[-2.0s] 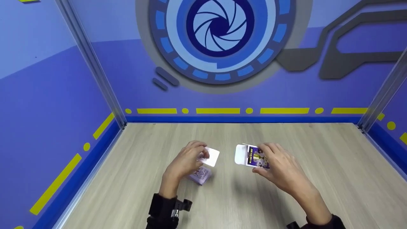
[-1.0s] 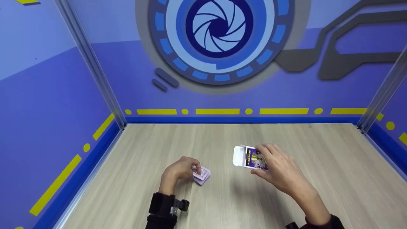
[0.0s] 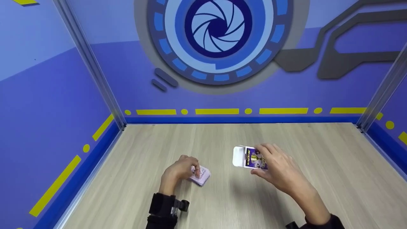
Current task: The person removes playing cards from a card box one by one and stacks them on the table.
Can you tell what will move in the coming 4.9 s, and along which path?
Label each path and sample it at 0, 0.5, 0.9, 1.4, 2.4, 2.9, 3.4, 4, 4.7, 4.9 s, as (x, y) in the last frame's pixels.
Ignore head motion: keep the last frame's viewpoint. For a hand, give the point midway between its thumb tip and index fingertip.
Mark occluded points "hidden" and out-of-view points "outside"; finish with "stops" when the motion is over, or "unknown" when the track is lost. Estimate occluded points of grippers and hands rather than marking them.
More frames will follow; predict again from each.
pink-backed playing card: hidden hidden hidden hidden (235, 160) (232, 158) (231, 159) (218, 155) (206, 161) (202, 163)
left hand: (195, 177) (208, 149) (233, 152) (239, 157) (236, 155) (232, 161) (237, 168) (216, 161) (201, 167) (200, 165)

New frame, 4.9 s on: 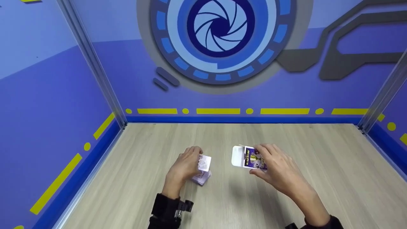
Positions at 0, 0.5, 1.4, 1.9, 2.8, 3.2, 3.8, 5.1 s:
pink-backed playing card: (203, 162) (202, 167) (202, 173) (202, 174) (193, 171) stops
left hand: (201, 165) (201, 170) (200, 173) (200, 174) (231, 154) (238, 159) (239, 161) (237, 167)

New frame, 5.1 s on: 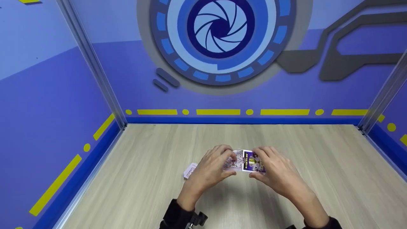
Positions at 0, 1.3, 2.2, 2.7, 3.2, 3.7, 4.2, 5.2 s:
pink-backed playing card: (233, 160) (203, 169) (203, 176) (205, 176) (206, 176) (205, 176) (197, 170) (197, 170)
stack of pink-backed playing cards: (190, 172) (190, 172) (190, 172) (206, 178) (207, 177) (205, 177) (200, 172) (200, 172)
left hand: (237, 168) (203, 172) (202, 175) (206, 180) (207, 179) (207, 180) (202, 169) (239, 160)

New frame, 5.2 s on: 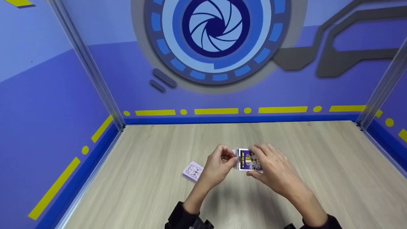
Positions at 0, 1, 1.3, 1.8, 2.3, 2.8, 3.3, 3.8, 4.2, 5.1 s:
pink-backed playing card: hidden (230, 159) (231, 159) (227, 160) (214, 157) (203, 164) (202, 170) (200, 174) (201, 174) (192, 171)
left hand: (237, 159) (231, 154) (232, 162) (235, 167) (218, 163) (204, 165) (203, 173) (200, 174) (201, 175) (200, 158)

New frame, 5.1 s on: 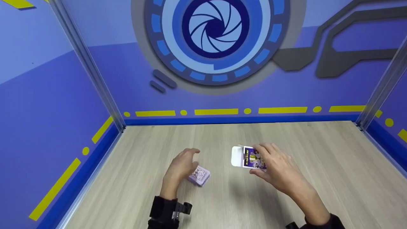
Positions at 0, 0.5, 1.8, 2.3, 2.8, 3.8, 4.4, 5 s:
pink-backed playing card: hidden hidden hidden (235, 159) (234, 158) (231, 157) (220, 154) (207, 157)
left hand: (200, 159) (228, 151) (238, 159) (235, 156) (235, 157) (233, 163) (218, 158) (205, 158)

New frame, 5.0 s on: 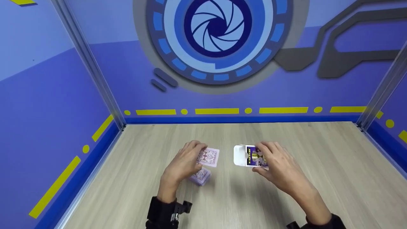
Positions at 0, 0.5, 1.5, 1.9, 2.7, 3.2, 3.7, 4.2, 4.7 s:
purple and white card box: (254, 156) (254, 156) (254, 157) (255, 157) (254, 157) (255, 158) (257, 160) (260, 162) (256, 174)
pink-backed playing card: (208, 156) (201, 166) (201, 173) stops
left hand: (205, 158) (199, 169) (197, 174) (199, 173) (194, 163) (196, 159) (197, 150) (198, 150) (196, 155)
right hand: (257, 160) (256, 161) (255, 162) (255, 162) (256, 162) (257, 161) (260, 162) (266, 164) (262, 178)

